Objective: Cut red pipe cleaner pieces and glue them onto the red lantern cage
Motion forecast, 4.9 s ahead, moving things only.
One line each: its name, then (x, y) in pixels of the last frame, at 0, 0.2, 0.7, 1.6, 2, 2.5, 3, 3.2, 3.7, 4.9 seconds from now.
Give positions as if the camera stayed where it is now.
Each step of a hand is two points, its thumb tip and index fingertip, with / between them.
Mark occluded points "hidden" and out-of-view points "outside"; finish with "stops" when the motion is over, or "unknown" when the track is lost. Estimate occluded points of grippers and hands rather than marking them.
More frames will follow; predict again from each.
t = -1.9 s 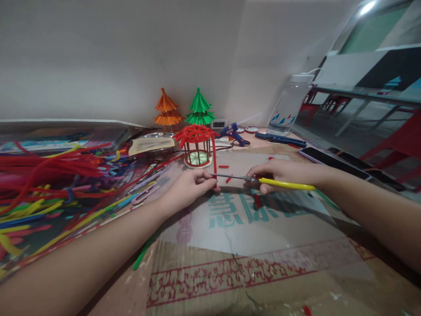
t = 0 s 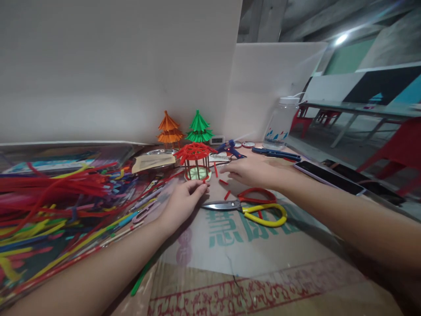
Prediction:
short red pipe cleaner piece: (205, 182) (204, 182) (205, 182) (212, 188) (214, 190) stops
left hand: (211, 185)/(210, 191) (211, 185)/(209, 192) (211, 187)/(212, 193) (215, 191)/(216, 198) (216, 194)/(216, 201) (215, 192)/(216, 200) (217, 193)/(217, 201) stops
right hand: (230, 174)/(220, 174) (219, 174)/(215, 175) (216, 183)/(216, 185) (212, 186)/(215, 188) stops

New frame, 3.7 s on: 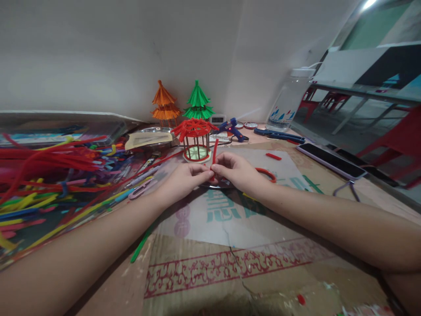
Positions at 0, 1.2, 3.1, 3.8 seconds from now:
scissors with yellow and red handles: (239, 190) (239, 190) hidden (256, 177)

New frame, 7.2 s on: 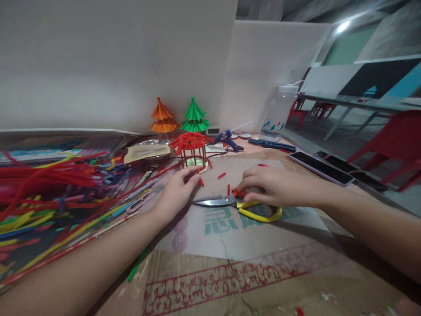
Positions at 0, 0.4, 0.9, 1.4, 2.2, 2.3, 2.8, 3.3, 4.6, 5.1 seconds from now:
red pipe cleaner: (210, 163) (210, 163) (211, 163) (204, 173) (208, 172) (209, 172) (212, 173) stops
short red pipe cleaner piece: (198, 170) (201, 171) (203, 173) (203, 177) (206, 178) (207, 178) (209, 179) (210, 180) stops
left hand: (202, 174)/(202, 168) (206, 175)/(204, 182) (207, 177)/(207, 182) (208, 180)/(206, 184) (212, 183)/(209, 186) (212, 183)/(209, 187) (212, 182)/(213, 190) (213, 183)/(213, 191) (213, 185)/(214, 193) (211, 184)/(214, 186)
right hand: (241, 197)/(236, 194) (209, 164)/(217, 165) (216, 168)/(219, 173) (206, 183)/(209, 184) (208, 181)/(205, 175) (208, 179)/(206, 176) (209, 176)/(213, 177) stops

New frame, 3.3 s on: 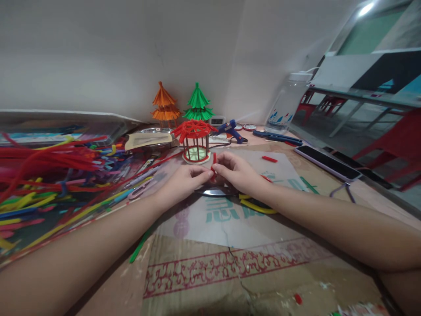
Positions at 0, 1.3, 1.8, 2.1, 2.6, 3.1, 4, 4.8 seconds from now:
scissors with yellow and red handles: (238, 196) (238, 196) (238, 196) (238, 196) (238, 196) (236, 194) (256, 171) (251, 177)
right hand: (211, 166)/(215, 167) (208, 169)/(213, 169) (210, 166)/(215, 170) (208, 169)/(215, 171) (235, 180)/(231, 178) (252, 191)/(228, 187) (249, 184)/(244, 176) (245, 190)/(240, 182)

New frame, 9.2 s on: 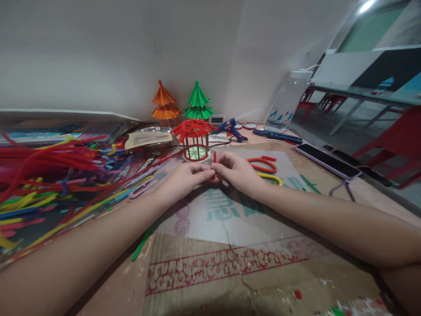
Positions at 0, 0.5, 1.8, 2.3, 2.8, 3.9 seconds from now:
scissors with yellow and red handles: (257, 169) (257, 169) (243, 170) (248, 171) hidden (254, 176)
right hand: (209, 165)/(217, 167) (210, 166)/(215, 167) (255, 174)/(244, 161) (251, 174)/(248, 170) unknown

